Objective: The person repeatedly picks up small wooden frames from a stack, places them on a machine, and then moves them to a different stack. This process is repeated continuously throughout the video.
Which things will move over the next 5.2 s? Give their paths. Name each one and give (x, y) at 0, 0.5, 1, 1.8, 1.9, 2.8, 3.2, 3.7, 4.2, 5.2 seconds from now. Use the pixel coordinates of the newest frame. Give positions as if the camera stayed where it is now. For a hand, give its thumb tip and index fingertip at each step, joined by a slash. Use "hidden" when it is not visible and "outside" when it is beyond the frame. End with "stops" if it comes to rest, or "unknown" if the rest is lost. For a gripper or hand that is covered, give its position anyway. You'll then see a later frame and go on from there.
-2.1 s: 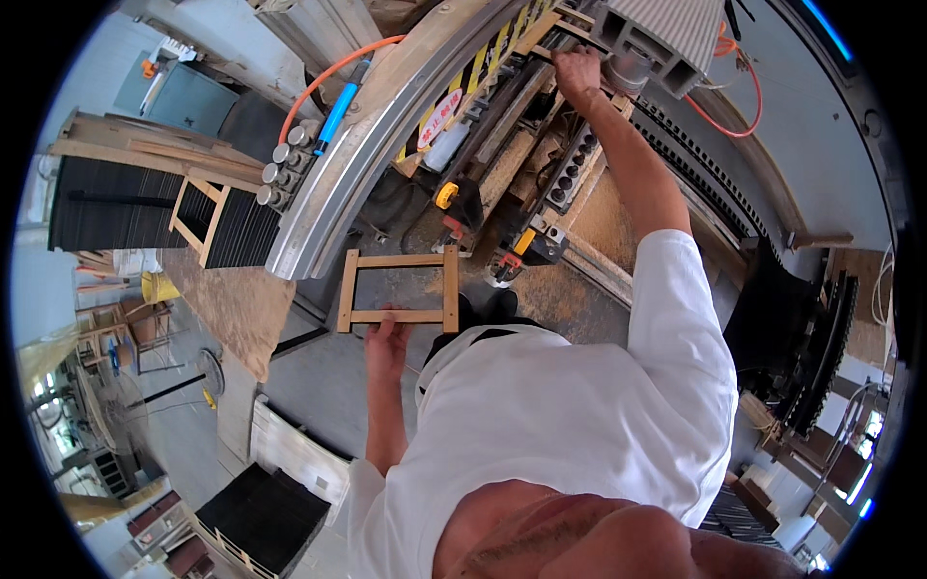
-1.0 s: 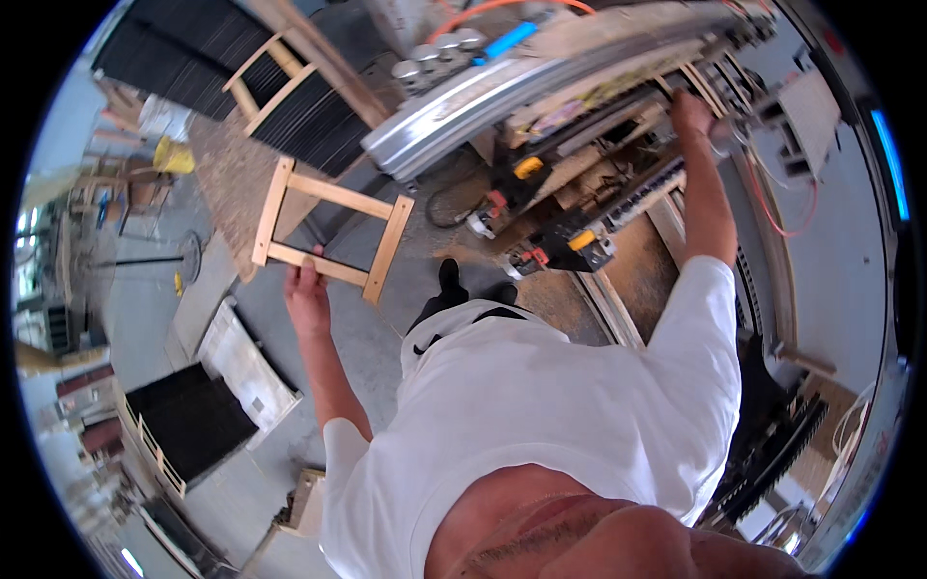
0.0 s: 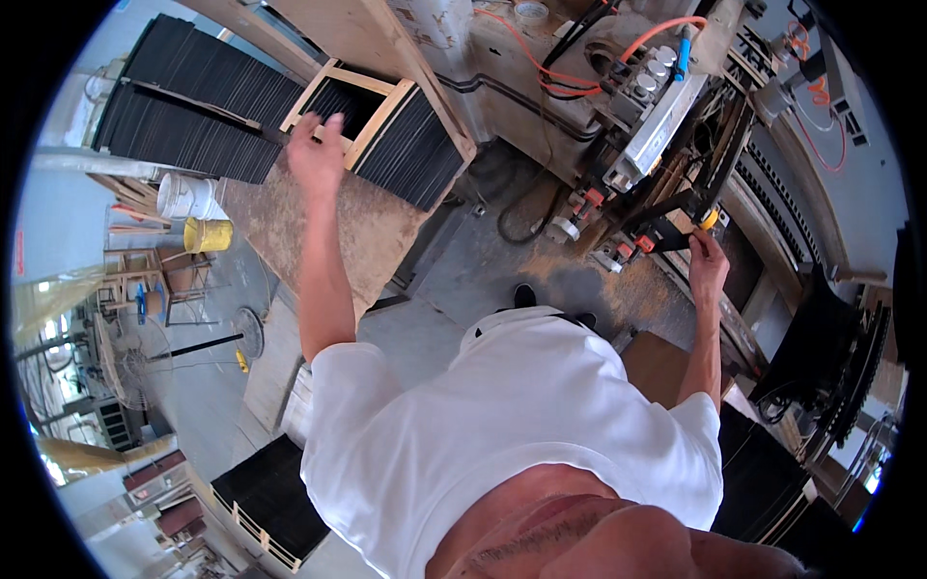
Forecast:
small wooden frame: (742, 72) (742, 72) (742, 72) (742, 72) (742, 72) (689, 193) (654, 243) (579, 258) (545, 273) (341, 109)
small wooden frame: hidden (774, 528) (774, 528) (822, 479) (838, 442) (731, 113) (723, 76) (725, 57) (729, 61) (735, 67)
left hand: (341, 121)/(313, 117) (396, 118)/(378, 97) (554, 226)/(555, 214) (721, 92)/(708, 94) (719, 76)/(704, 83) (648, 206)/(648, 196) (614, 267)/(611, 255) (559, 278)/(552, 270) (527, 290)/(516, 286) (310, 118)/(309, 130)
right hand: (695, 238)/(697, 231) (705, 292)/(708, 285) (784, 493)/(797, 493) (789, 504)/(801, 499) (801, 476)/(814, 469) (720, 131)/(717, 118) (714, 94)/(708, 86) (718, 75)/(715, 65) (720, 72)/(717, 66) (670, 251)/(670, 241)

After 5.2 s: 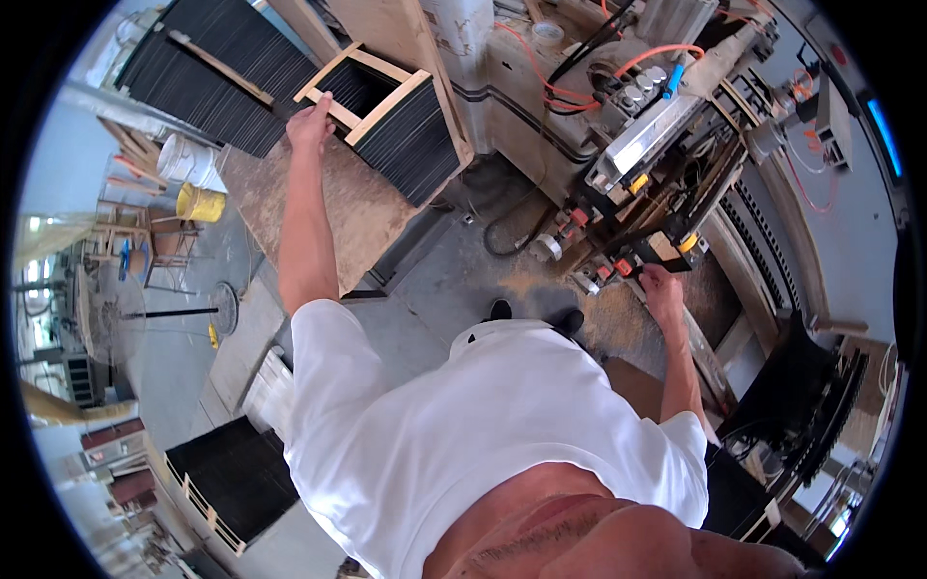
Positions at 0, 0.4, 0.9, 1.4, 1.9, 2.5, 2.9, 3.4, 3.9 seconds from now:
small wooden frame: (736, 104) (736, 104) (736, 104) (736, 104) (736, 104) (725, 136) (667, 224) (592, 262) (551, 273)
small wooden frame: (728, 552) (728, 552) (728, 552) (728, 552) (754, 534) (795, 282) (725, 154) (727, 110) (728, 102)
left hand: (331, 94)/(326, 106) (406, 113)/(391, 93) (413, 89)/(391, 68) (652, 244)/(653, 233) (719, 129)/(706, 131) (711, 130)/(712, 133) (633, 236)/(635, 226) (564, 288)/(560, 276) (535, 291)/(527, 284)
right hand: (647, 275)/(649, 266) (631, 320)/(634, 311) (687, 409)/(700, 399) (726, 548)/(735, 546) (747, 540)/(754, 539) (784, 299)/(792, 290) (709, 162)/(709, 152) (715, 123)/(712, 115) (719, 112)/(715, 107)

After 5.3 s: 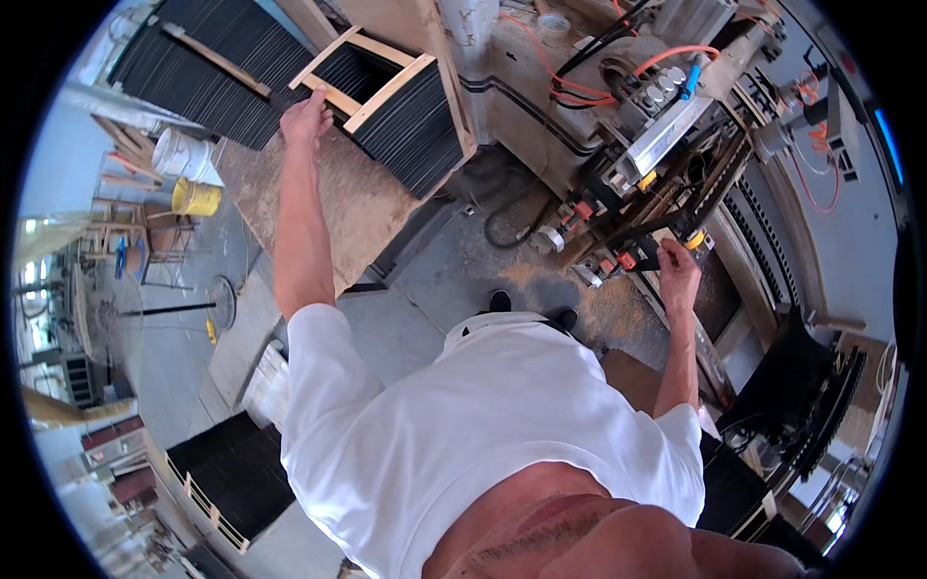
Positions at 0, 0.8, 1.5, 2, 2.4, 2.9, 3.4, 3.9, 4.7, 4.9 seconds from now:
small wooden frame: (750, 101) (750, 101) (750, 101) (750, 101) (738, 122) (691, 211) (608, 245) (548, 256) (337, 97) (358, 75)
small wooden frame: (736, 537) (736, 537) (744, 527) (802, 434) (804, 312) (726, 144) (728, 100) (730, 99) (745, 106) (745, 106)
left hand: (325, 86)/(323, 100) (598, 298)/(599, 294) (689, 215)/(687, 213) (722, 114)/(709, 123) (719, 107)/(711, 115) (641, 227)/(642, 219) (571, 274)/(569, 263) (529, 277)/(521, 272) (294, 119)/(301, 120) (325, 82)/(320, 102)
right hand: (663, 249)/(665, 242) (753, 479)/(767, 478) (741, 532)/(748, 530) (785, 455)/(797, 445) (793, 335)/(800, 324) (717, 156)/(714, 143) (725, 118)/(720, 106) (725, 115)/(720, 107) (714, 148)/(715, 139) (683, 211)/(684, 202)

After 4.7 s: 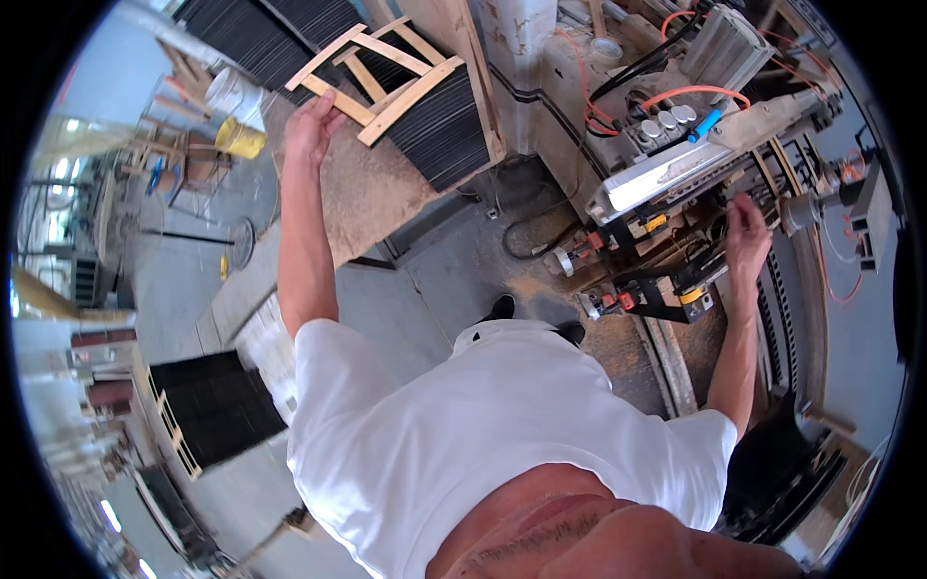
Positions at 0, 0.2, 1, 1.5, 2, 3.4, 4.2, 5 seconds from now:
small wooden frame: (371, 81) (398, 63) stops
small wooden frame: (775, 171) (775, 171) (775, 171) (775, 171) (775, 171) (660, 273) (552, 284) (486, 252)
small wooden frame: outside outside outside outside outside (747, 202) (768, 160) (777, 167)
left hand: (329, 93)/(336, 95) (368, 63)/(360, 81) (435, 79)/(413, 42) (560, 304)/(565, 291) (707, 243)/(706, 239) (620, 280)/(627, 272) (530, 294)/(530, 287) (454, 279)/(449, 269)
right hand: (734, 206)/(737, 197) (686, 264)/(690, 256) (650, 382)/(658, 377) outside outside (738, 216)/(737, 201) (763, 176)/(764, 171) (765, 176)/(768, 168)

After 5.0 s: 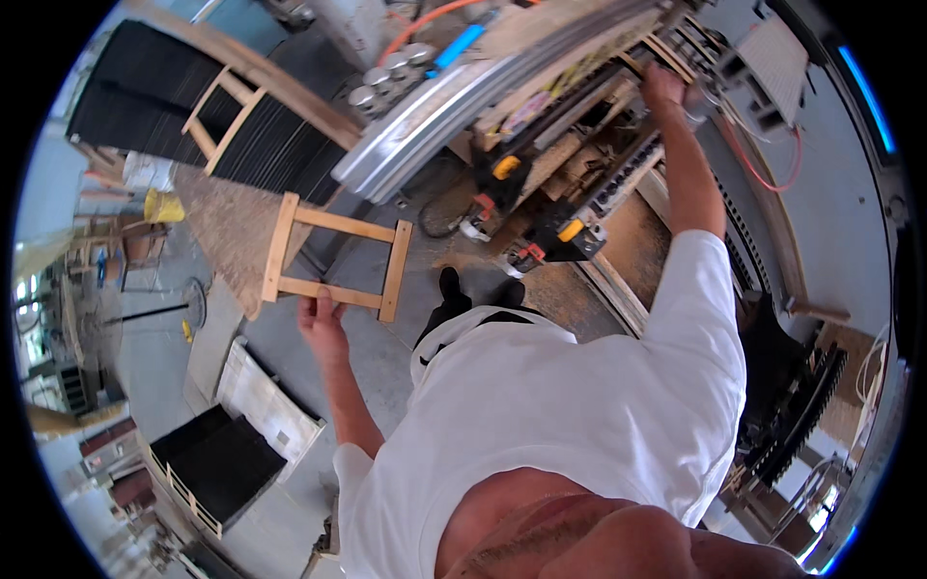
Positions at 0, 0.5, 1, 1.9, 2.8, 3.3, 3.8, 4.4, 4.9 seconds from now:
small wooden frame: (336, 258) (200, 148) (209, 124) (217, 118) stops
small wooden frame: (659, 64) (652, 69) (652, 69) (652, 69) (652, 69) (633, 123) (527, 226) (471, 264) (427, 278)
small wooden frame: (640, 554) (640, 554) (640, 554) (640, 554) (685, 530) (712, 275) (623, 102) (646, 59) (647, 59)
left hand: (320, 290)/(317, 282) (177, 169)/(183, 164) (219, 127)/(203, 120) (407, 251)/(415, 239) (638, 67)/(625, 82) (610, 121)/(615, 121) (488, 245)/(495, 234) (445, 286)/(447, 276) (413, 292)/(412, 285)
right hand: (646, 77)/(648, 68) (541, 162)/(544, 145) (524, 290)/(530, 281) (624, 528)/(642, 532) (645, 545)/(660, 544) (689, 301)/(700, 290) (611, 122)/(605, 104) (640, 78)/(633, 67) (639, 72)/(632, 61)

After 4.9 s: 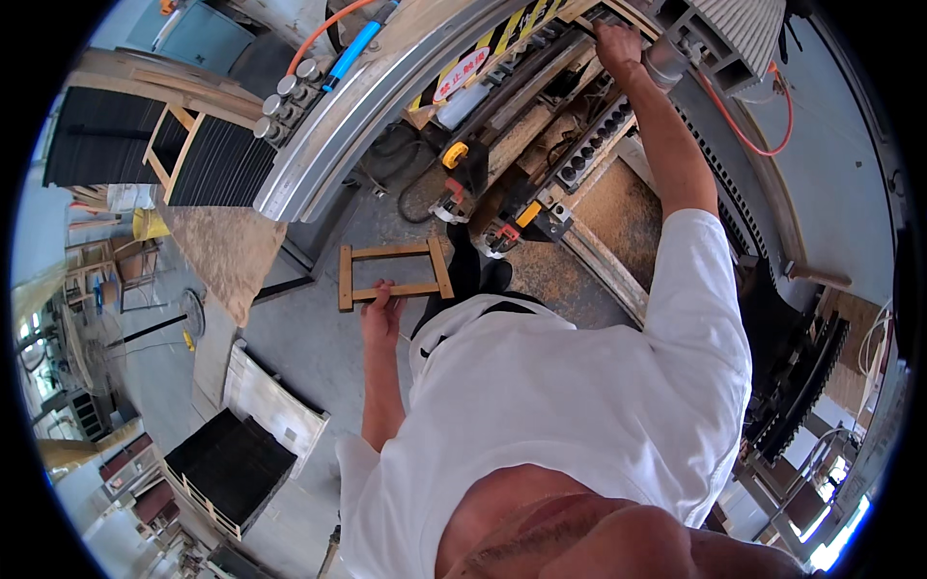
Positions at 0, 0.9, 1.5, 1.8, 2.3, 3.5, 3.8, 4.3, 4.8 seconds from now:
small wooden frame: (394, 272) (233, 274) (182, 132) (166, 145) stops
small wooden frame: (614, 20) (611, 19) (616, 29) (616, 29) (616, 29) (616, 29) (623, 45) (509, 162) (423, 241)
small wooden frame: (610, 544) (610, 544) (610, 544) (610, 544) (610, 544) (655, 514) (693, 360) (595, 110) (602, 35)
left hand: (383, 287)/(383, 279) (220, 304)/(219, 295) (157, 151)/(151, 161) (190, 145)/(176, 132) (187, 144)/(168, 128) (600, 38)/(590, 53) (596, 28)/(603, 42) (480, 174)/(491, 167) (394, 263)/(400, 251)
right hand: (605, 35)/(596, 24) (579, 25)/(584, 13) (494, 267)/(502, 256) (485, 282)/(490, 271) (522, 356)/(532, 344) (608, 526)/(621, 526) (646, 399)/(660, 391) (581, 133)/(581, 121) (596, 56)/(591, 47)

